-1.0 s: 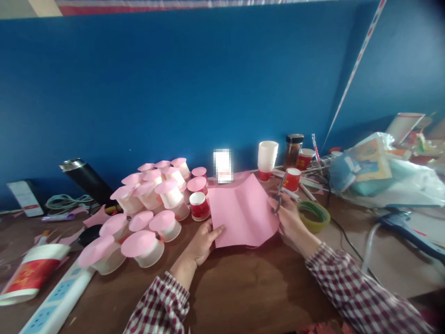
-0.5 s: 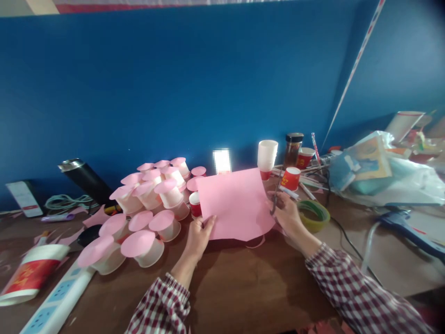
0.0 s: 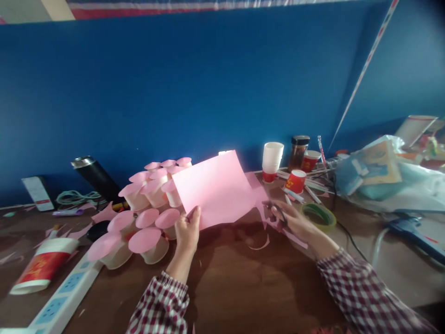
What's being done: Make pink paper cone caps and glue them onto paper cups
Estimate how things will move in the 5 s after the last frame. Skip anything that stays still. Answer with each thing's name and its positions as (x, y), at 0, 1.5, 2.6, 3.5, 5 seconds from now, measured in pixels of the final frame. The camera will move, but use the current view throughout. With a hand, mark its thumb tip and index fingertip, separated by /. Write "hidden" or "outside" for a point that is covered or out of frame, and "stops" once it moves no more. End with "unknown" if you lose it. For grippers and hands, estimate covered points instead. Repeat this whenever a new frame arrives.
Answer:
pink paper sheet: (215, 189) (218, 191) (221, 193) (222, 194) (227, 202)
scissors: (273, 212) (260, 210) (265, 212) (268, 212) (272, 216)
left hand: (199, 208)/(200, 208) (207, 213)/(206, 213) (208, 211)/(208, 214) (208, 210)/(207, 213) (207, 211)/(206, 217)
right hand: (272, 208)/(264, 203) (259, 212)/(256, 218) (261, 212)/(261, 217) (264, 214)/(261, 215) (274, 222)/(270, 227)

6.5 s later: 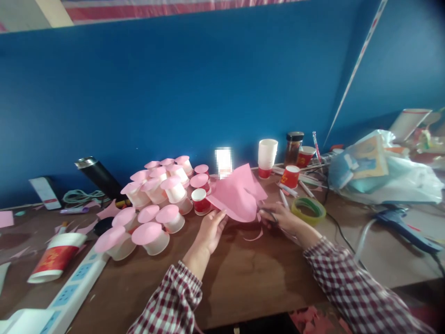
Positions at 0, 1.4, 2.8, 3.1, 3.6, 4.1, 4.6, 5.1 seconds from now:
pink paper sheet: (238, 194) (244, 188) (227, 180) (229, 179) (235, 180) stops
scissors: (264, 210) (272, 204) (259, 208) stops
left hand: (226, 209)/(226, 206) (250, 202)/(247, 201) (232, 202)/(225, 196) (235, 204)/(228, 198) (239, 206)/(234, 199) (238, 205)/(234, 199) stops
right hand: (258, 211)/(262, 220) (270, 205)/(269, 210) (261, 212)/(254, 213) (260, 211)/(252, 211) (260, 209)/(261, 219) (260, 210)/(263, 218) (259, 212)/(255, 213) (260, 212)/(259, 219)

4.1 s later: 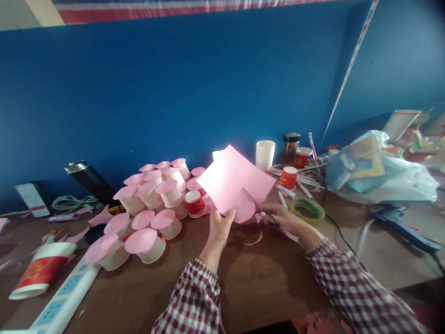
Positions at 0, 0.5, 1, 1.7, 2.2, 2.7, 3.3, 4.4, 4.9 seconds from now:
pink paper sheet: (234, 182) (239, 183) (236, 183) (239, 184) (239, 185) (240, 186) (238, 184) (247, 189) (251, 191)
left hand: (237, 208)/(233, 202) (234, 207)/(230, 203) (234, 208)/(231, 202) (237, 210)/(234, 206) (236, 210)/(235, 204) (235, 210)/(234, 204) (228, 207)/(223, 209) (235, 210)/(231, 207) (234, 208)/(231, 206)
right hand: (260, 214)/(262, 222) (259, 215)/(255, 216) (259, 215)/(259, 223) (259, 216)/(263, 225) (261, 216)/(259, 221) (261, 217)/(258, 220) (260, 218)/(254, 220) (260, 218)/(261, 224) (260, 219)/(258, 223)

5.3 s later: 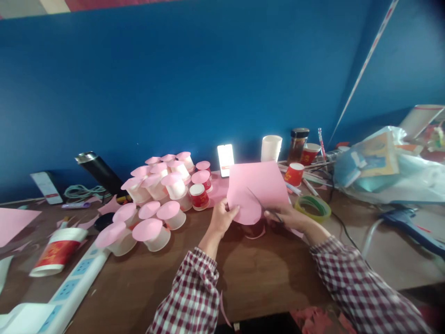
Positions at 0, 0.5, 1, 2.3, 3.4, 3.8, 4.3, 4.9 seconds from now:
pink paper sheet: (258, 187) (259, 188) (260, 189) (264, 189) (265, 190) stops
right hand: (265, 213)/(266, 221) (266, 215)/(261, 218) (265, 216)/(260, 216) (265, 216)/(263, 220) (259, 211)/(260, 216) stops

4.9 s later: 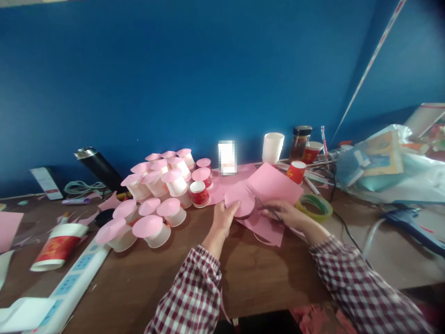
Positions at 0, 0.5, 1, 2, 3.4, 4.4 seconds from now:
pink paper sheet: (270, 190) (271, 193) (270, 193) (270, 194) (270, 194) (270, 217)

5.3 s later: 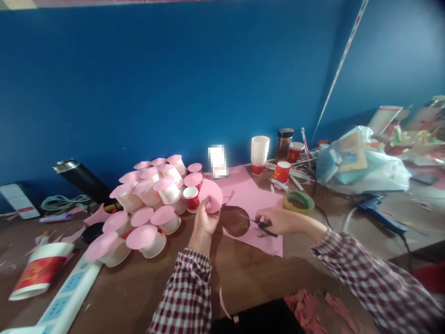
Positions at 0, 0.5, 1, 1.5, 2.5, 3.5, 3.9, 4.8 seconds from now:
pink paper sheet: (257, 210) (257, 210) (299, 226) (319, 240) (307, 225) stops
scissors: (259, 224) (290, 198) (315, 192) (308, 204) (306, 224) (241, 194) stops
pink paper circle: (211, 196) (232, 204) (281, 222) (302, 246) (228, 211) (227, 203) (225, 205) (222, 199)
yellow-green tape roll: (299, 202) (297, 202) (309, 196) (306, 208) (307, 199) stops
left hand: (210, 197)/(208, 196) (230, 202)/(229, 202) (287, 217)/(284, 215) (289, 237)/(291, 235) (229, 209)/(228, 205) (226, 203)/(225, 199) (225, 204)/(222, 199) (221, 202)/(222, 202)
right hand: (259, 235)/(260, 227) (291, 214)/(286, 201) (318, 202)/(315, 186) (315, 211)/(309, 196) (314, 228)/(302, 217) (238, 198)/(237, 194) stops

